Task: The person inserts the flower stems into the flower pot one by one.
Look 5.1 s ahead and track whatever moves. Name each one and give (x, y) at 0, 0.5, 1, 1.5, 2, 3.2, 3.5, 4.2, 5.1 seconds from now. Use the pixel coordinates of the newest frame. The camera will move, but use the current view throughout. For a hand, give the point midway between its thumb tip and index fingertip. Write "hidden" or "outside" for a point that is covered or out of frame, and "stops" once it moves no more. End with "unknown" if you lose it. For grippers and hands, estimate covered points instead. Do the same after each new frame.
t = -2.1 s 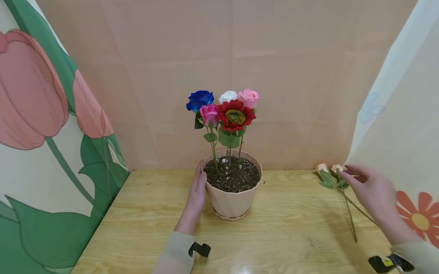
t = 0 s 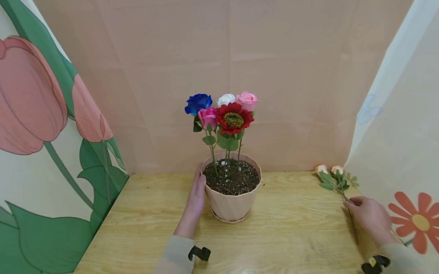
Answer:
peach rose with stem: (342, 189) (342, 188) (347, 188) (347, 177) (335, 161) (297, 130) (284, 122) (266, 120) (256, 135)
right hand: (356, 203) (355, 205) (359, 203) (359, 193) (342, 183) (297, 159) (283, 152) (267, 149) (256, 159)

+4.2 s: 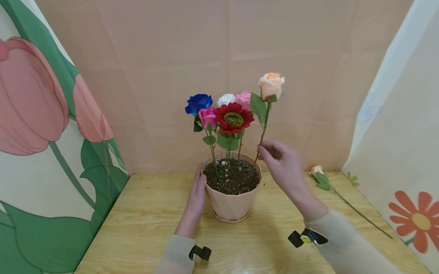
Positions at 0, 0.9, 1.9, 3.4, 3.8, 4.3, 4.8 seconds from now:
peach rose with stem: (266, 119) (256, 135) (253, 141) (250, 144) stops
right hand: (267, 148) (256, 158) (254, 161) (252, 165) (253, 165) (268, 163) (302, 164)

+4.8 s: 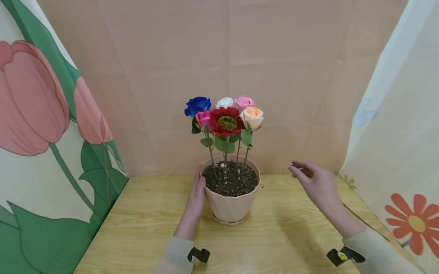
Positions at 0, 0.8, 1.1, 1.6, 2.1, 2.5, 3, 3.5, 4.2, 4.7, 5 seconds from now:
peach rose with stem: (346, 207) (346, 207) (346, 207) (346, 207) (346, 207) (346, 207) (328, 187) (326, 187) (332, 187) (336, 177) (334, 164)
right hand: (299, 166) (339, 174) (349, 179) (359, 190) (362, 200) (358, 203) (354, 206) (355, 208) (356, 209) (353, 200) (345, 189)

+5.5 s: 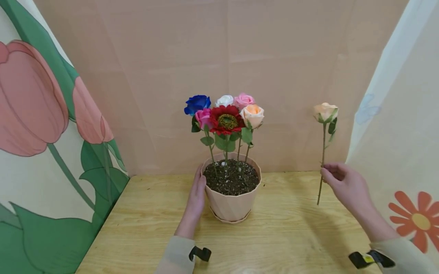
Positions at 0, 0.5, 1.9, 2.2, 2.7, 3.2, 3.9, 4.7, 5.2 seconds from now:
peach rose with stem: (324, 145) (308, 127) (268, 132) (265, 133) (264, 137) (262, 140) (266, 141) (271, 141) (261, 130)
right hand: (330, 169) (310, 155) (269, 157) (268, 158) (266, 161) (264, 164) (265, 166) (267, 163) (264, 151)

